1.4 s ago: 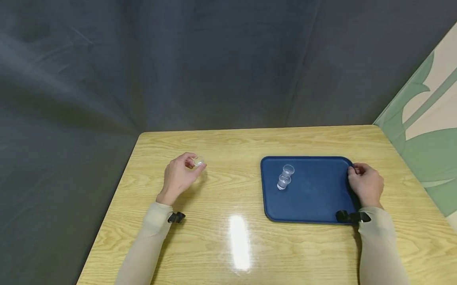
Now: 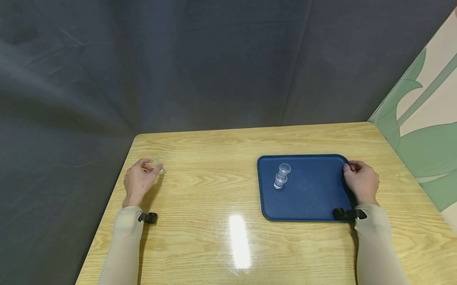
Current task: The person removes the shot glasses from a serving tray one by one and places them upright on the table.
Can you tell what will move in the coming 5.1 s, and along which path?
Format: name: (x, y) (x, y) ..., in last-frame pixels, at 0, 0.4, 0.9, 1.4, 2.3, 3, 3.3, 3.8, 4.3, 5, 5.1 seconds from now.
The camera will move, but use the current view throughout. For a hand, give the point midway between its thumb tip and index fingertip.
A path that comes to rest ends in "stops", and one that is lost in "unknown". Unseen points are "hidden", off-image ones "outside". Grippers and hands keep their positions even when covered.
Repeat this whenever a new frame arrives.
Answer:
clear shot glass: (280, 181) (280, 181) (280, 181) (280, 181) (280, 181) (280, 181) (280, 181) (280, 181) (281, 180) (274, 180) (270, 178)
left hand: (161, 161) (162, 161) (160, 160) (173, 161) (223, 168) (259, 174) (269, 175) (284, 179) (289, 179) (282, 179) (278, 178)

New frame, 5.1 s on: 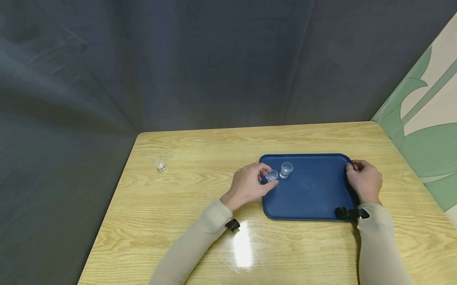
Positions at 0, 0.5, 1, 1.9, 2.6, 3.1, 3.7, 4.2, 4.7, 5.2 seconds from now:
clear shot glass: (271, 177) (242, 171) (213, 171) (165, 171) (158, 174) stops
left hand: (279, 177) (252, 171) (221, 168) (168, 167) (161, 169) (163, 169) (160, 165) (187, 162) (249, 173) (282, 169)

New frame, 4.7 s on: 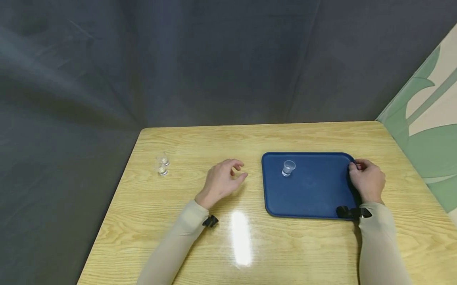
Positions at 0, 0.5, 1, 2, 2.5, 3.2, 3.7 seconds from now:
clear shot glass: (288, 168) (288, 168) (288, 168) (288, 166) (287, 168) (250, 164) (193, 171)
left hand: (251, 170) (284, 167) (293, 165) (297, 164) (296, 166) (259, 161) (199, 166)

